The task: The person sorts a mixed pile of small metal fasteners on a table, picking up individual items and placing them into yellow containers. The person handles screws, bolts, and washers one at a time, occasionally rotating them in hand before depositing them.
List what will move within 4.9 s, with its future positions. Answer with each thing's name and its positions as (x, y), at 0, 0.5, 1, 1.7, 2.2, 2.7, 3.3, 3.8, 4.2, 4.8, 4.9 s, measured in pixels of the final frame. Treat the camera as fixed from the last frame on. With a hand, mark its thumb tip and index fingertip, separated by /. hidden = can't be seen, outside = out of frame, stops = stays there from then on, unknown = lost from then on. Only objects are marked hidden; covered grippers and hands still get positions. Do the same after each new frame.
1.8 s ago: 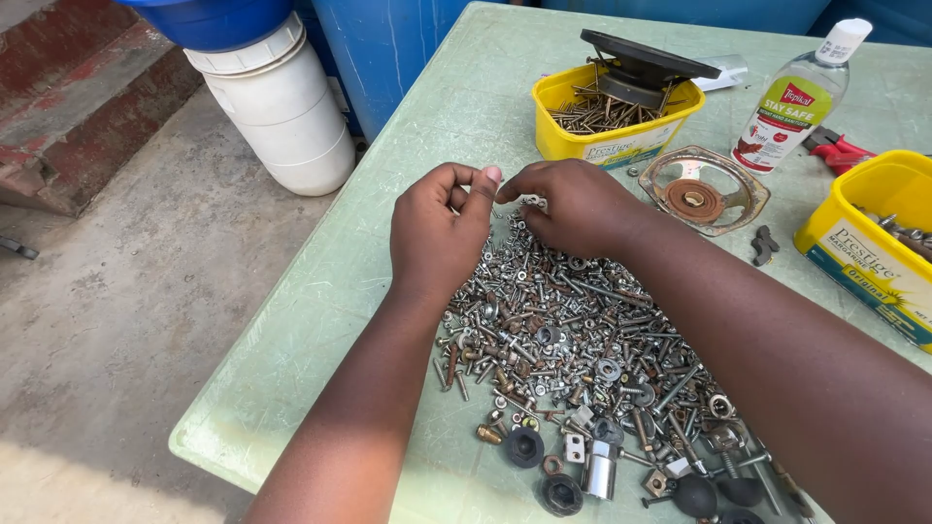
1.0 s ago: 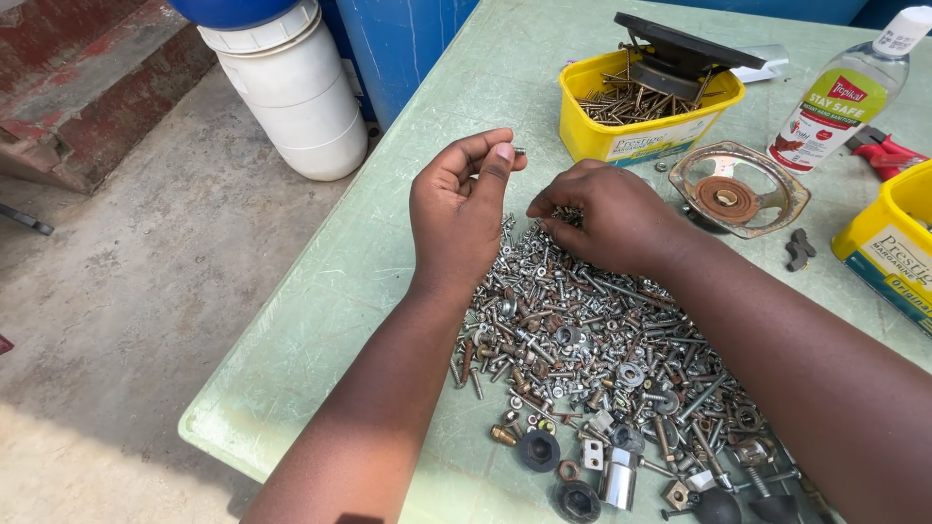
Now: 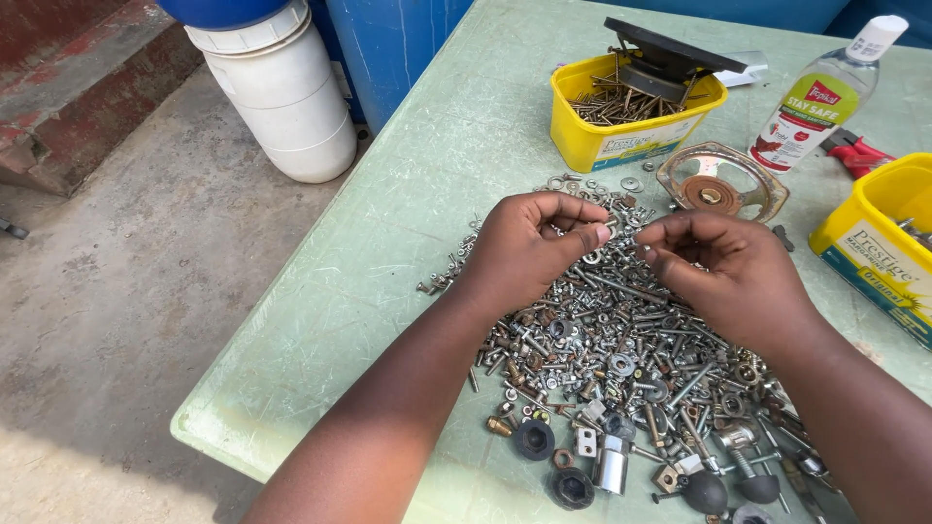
small silver screw: (610, 227) (457, 111) (465, 119) (498, 142) (515, 157) (560, 198) (720, 271) (713, 266) (708, 271) (701, 270) (700, 269)
small silver nut: hidden hidden hidden hidden hidden (601, 221) (735, 265) (731, 262) (722, 266) (713, 269) (712, 267)
left hand: (607, 235)/(606, 219) (454, 120)/(450, 106) (463, 130)/(461, 117) (494, 148)/(491, 138) (510, 165)/(508, 154) (554, 206)/(556, 187) (705, 289)/(709, 266) (702, 282)/(703, 259) (695, 283)/(696, 261) (694, 275)/(698, 252) (694, 273)/(697, 251)
right hand: (648, 255)/(640, 243) (489, 227)/(484, 218) (462, 229)/(464, 227) (548, 209)/(540, 218) (508, 253)/(506, 252) (608, 217)/(595, 214) (745, 270)/(734, 256) (744, 266)/(737, 255) (735, 270)/(727, 262) (722, 279)/(720, 266) (719, 275)/(706, 258)

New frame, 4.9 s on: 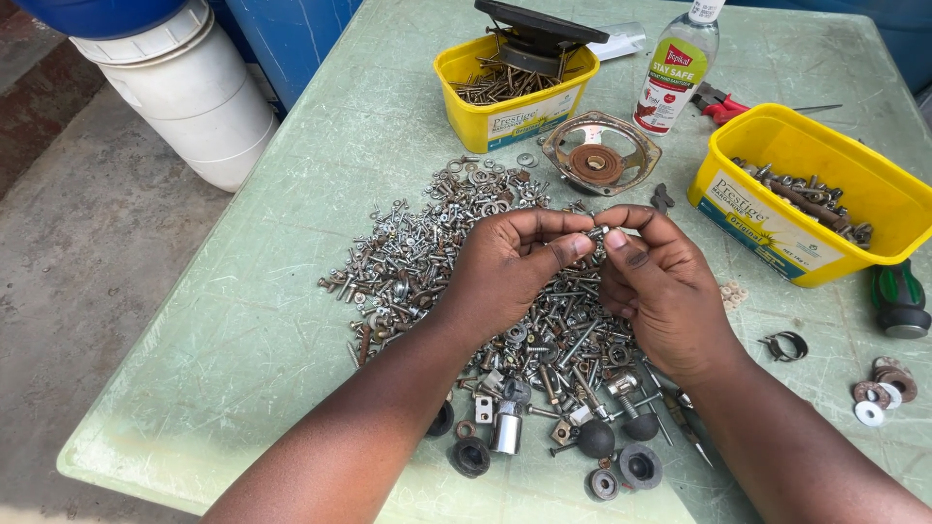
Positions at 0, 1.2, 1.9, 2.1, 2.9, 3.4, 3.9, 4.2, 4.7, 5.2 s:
small silver screw: (594, 233) (587, 227) (587, 232) (578, 235) (588, 248) (596, 258) (593, 243) stops
small steel hex nut: hidden hidden hidden hidden hidden (610, 261) (603, 239) (602, 239) (605, 235) (601, 243)
left hand: (588, 237)/(592, 216) (581, 232)/(583, 214) (583, 239)/(586, 221) (573, 234)/(574, 216) (580, 251)/(584, 238) (582, 259)/(585, 245) (585, 248)/(586, 232) (584, 244)/(585, 229) (585, 241)/(587, 226) (579, 249)/(584, 235)
right hand: (610, 237)/(599, 222) (603, 233)/(598, 212) (648, 215)/(605, 220) (639, 213)/(613, 215) (619, 297)/(600, 276) (616, 279)/(615, 263) (604, 252)/(610, 236) (605, 251)/(611, 237) (609, 248)/(613, 222) (604, 252)/(600, 243)

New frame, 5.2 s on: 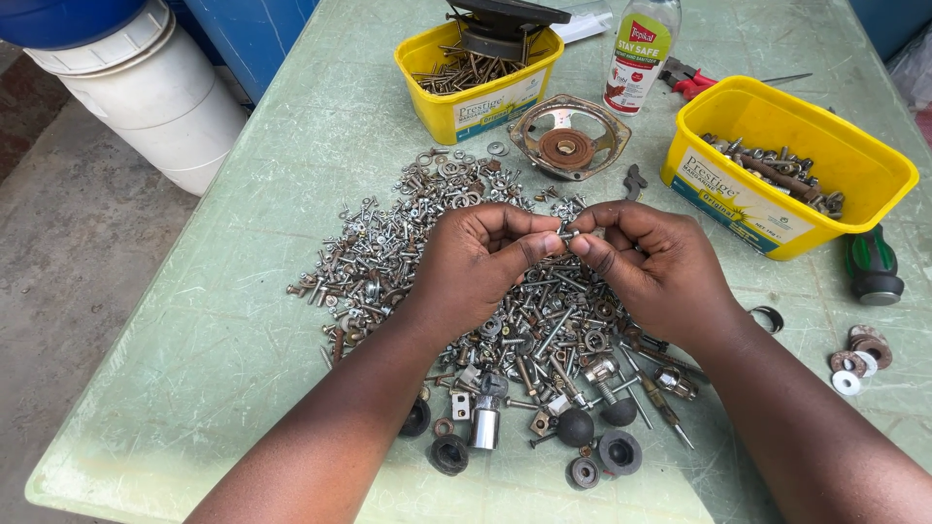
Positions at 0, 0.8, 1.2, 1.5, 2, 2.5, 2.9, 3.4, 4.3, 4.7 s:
small silver screw: (564, 234) (570, 238) (570, 236) (564, 234) (568, 240) (730, 140) hidden hidden hidden hidden
small steel hex nut: (572, 233) (579, 234) (579, 234) (574, 234) (574, 237) (733, 137) hidden hidden hidden hidden
left hand: (551, 241)/(556, 226) (561, 242)/(566, 225) (562, 243)/(564, 227) (552, 237)/(557, 222) (557, 246)/(562, 232) (524, 209)/(526, 182) (495, 228)/(487, 225) (473, 312)/(482, 296) (424, 247)/(416, 259) (424, 257)/(415, 270)
right hand: (576, 243)/(572, 233) (598, 221)/(577, 260) (585, 231)/(574, 224) (579, 245)/(575, 226) (581, 241)/(570, 248) (747, 124)/(754, 160) (673, 192)/(677, 189) (620, 249)/(585, 238) (596, 240)/(587, 224) (585, 254)/(573, 247)

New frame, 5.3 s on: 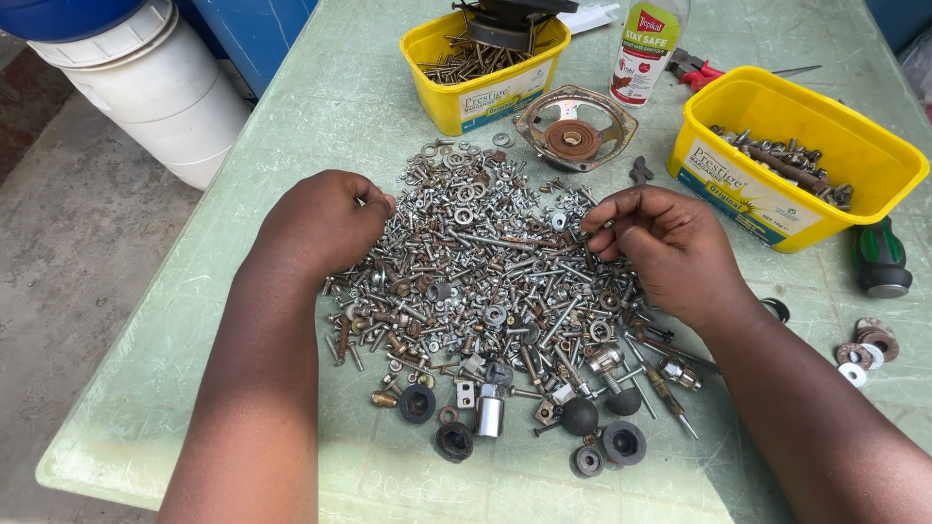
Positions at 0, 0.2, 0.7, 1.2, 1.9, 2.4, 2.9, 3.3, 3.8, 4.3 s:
small bunch of silver screws: hidden hidden hidden hidden hidden hidden hidden hidden (349, 197) (364, 211)
left hand: (379, 207)/(387, 214) (371, 208)/(381, 208) (382, 215)/(395, 210) (405, 210)/(413, 209) (342, 219)/(353, 217) (349, 225)/(361, 236) (356, 226)/(360, 245) (372, 260)/(359, 244) (354, 226)/(373, 209) (360, 233)/(384, 220)
right hand: (616, 231)/(594, 218) (609, 226)/(591, 211) (582, 222)/(575, 215) (574, 236)/(577, 215) (581, 236)/(569, 223) (578, 237)/(590, 218) (576, 236)/(572, 217) (576, 240)/(567, 225) stops

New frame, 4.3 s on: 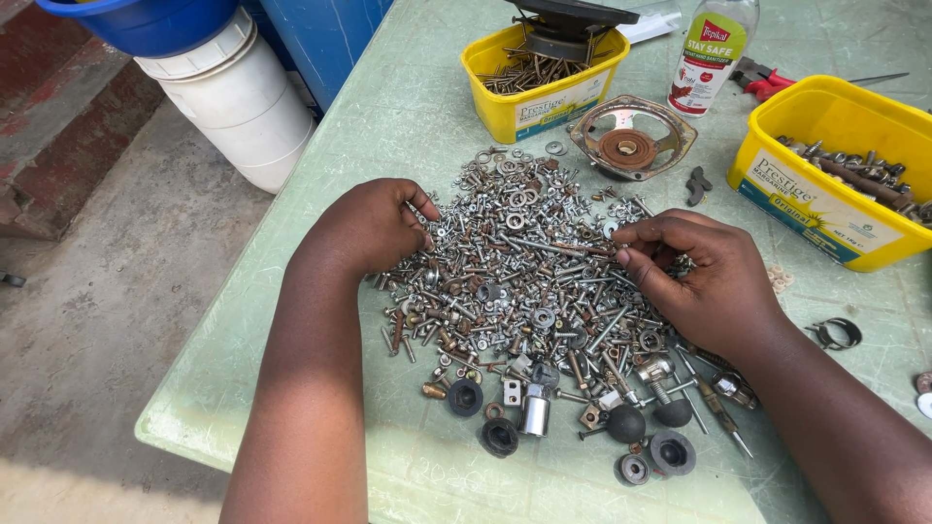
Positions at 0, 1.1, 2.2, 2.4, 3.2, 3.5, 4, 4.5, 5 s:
small bunch of silver screws: (418, 215) (448, 251) hidden hidden (403, 328) (398, 335) (493, 251) (503, 221) (482, 258)
left hand: (414, 236)/(436, 224) (467, 282)/(468, 268) (485, 352)/(479, 328) (485, 335)/(478, 323) (437, 348)/(429, 330) (423, 344)/(423, 336) (498, 263)/(506, 233) (499, 230)/(520, 220) (486, 270)/(515, 257)
right hand: (621, 255)/(614, 241) (618, 255)/(609, 240) (613, 255)/(604, 240) (612, 254)/(603, 239) (533, 329)/(524, 311) (526, 335)/(520, 316) (529, 299)/(523, 282) (579, 261)/(577, 239) (623, 254)/(624, 233)

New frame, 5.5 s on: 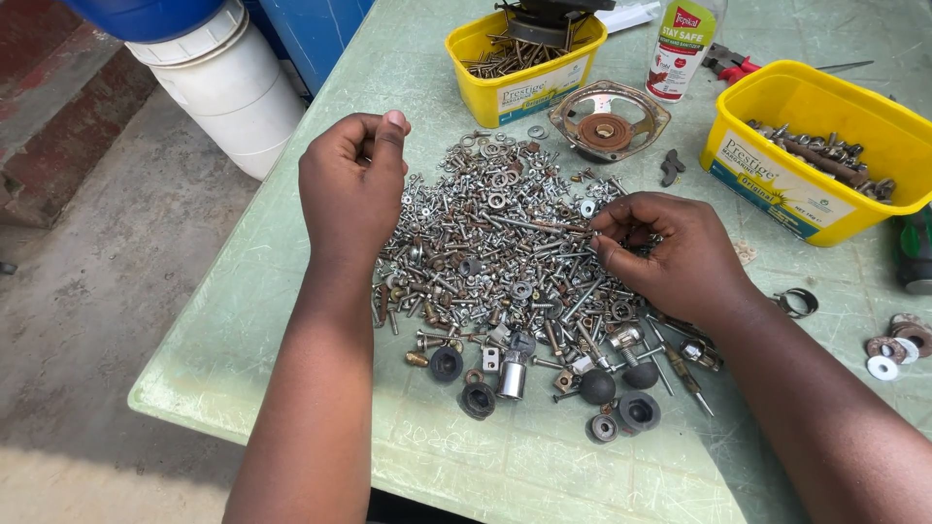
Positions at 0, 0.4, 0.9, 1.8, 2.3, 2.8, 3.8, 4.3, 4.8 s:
small bunch of silver screws: hidden hidden hidden hidden hidden (377, 192) (434, 223) (473, 254) (470, 244)
left hand: (390, 118)/(407, 131) (384, 189)/(383, 228) (369, 182)/(384, 213) (357, 194)/(381, 189) (355, 200)/(375, 186) (370, 202)/(390, 189) (459, 225)/(487, 207) (490, 262)/(539, 259) (482, 250)/(533, 242)
right hand: (593, 243)/(595, 225) (590, 250)/(591, 238) (588, 250)/(583, 232) (586, 250)/(578, 234) (589, 249)/(580, 233) (588, 251)/(579, 233) (639, 204)/(639, 187) (645, 192)/(645, 189) (677, 228)/(665, 216)

